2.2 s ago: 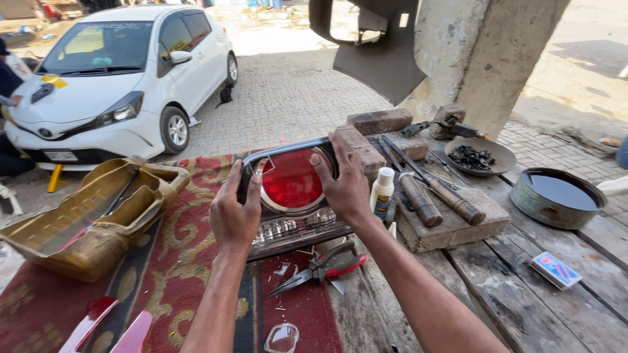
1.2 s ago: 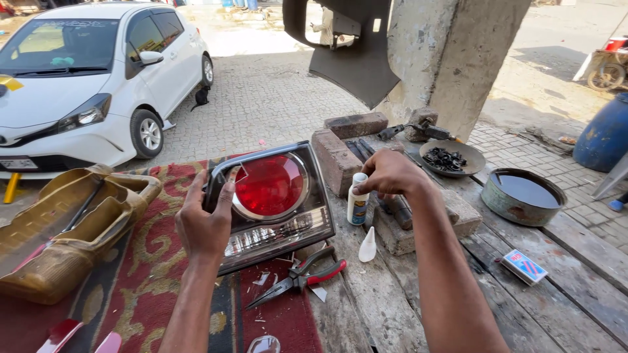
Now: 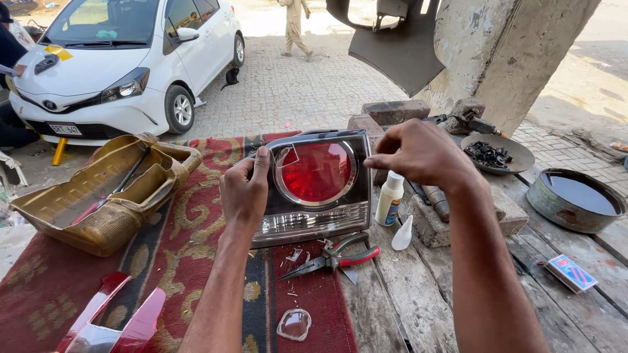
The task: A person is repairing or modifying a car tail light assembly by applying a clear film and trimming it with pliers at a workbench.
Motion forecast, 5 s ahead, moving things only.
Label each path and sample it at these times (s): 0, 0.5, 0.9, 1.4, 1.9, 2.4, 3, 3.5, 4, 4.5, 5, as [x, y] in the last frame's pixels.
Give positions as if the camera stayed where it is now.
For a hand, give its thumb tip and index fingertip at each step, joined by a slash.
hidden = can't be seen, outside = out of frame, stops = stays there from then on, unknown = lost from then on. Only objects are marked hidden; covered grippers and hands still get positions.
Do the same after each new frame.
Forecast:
car tail light assembly: [310, 188] [310, 189] [309, 183] [277, 157] [272, 157] [304, 183] [320, 197] stops
clear square plastic sheet: hidden hidden hidden [305, 224] [312, 225] [319, 189] [328, 158] [318, 155] [321, 133] [317, 146] [306, 143]
left hand: [263, 151]/[271, 176] [286, 158]/[280, 169] [278, 152]/[274, 171] [224, 135]/[225, 145] [219, 135]/[220, 142] [271, 152]/[267, 161] [287, 152]/[284, 150] [307, 157]/[305, 156] [312, 151]/[309, 130] [270, 175]/[273, 143] [283, 176]/[275, 121]
right hand: [362, 167]/[374, 159] [297, 352]/[302, 320] [293, 289]/[302, 285] [305, 250]/[318, 236] [317, 253]/[317, 218] [327, 194]/[316, 177] [329, 146]/[325, 133] [318, 141]/[315, 123] [326, 147]/[324, 119] [332, 154]/[327, 134] [320, 138]/[319, 104]

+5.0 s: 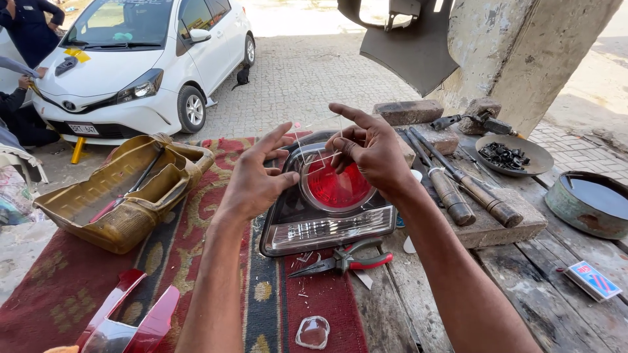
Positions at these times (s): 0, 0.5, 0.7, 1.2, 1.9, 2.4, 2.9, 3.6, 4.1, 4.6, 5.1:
left hand: [297, 177]/[288, 122] [307, 174]/[295, 129] [307, 169]/[298, 129] [301, 157]/[300, 132] [301, 172]/[291, 125] [303, 171]/[295, 130] [313, 175]/[298, 134] stops
right hand: [334, 139]/[333, 105] [328, 151]/[325, 109] [330, 161]/[328, 109] [332, 161]/[328, 111] [331, 164]/[328, 116] [329, 166]/[325, 120] stops

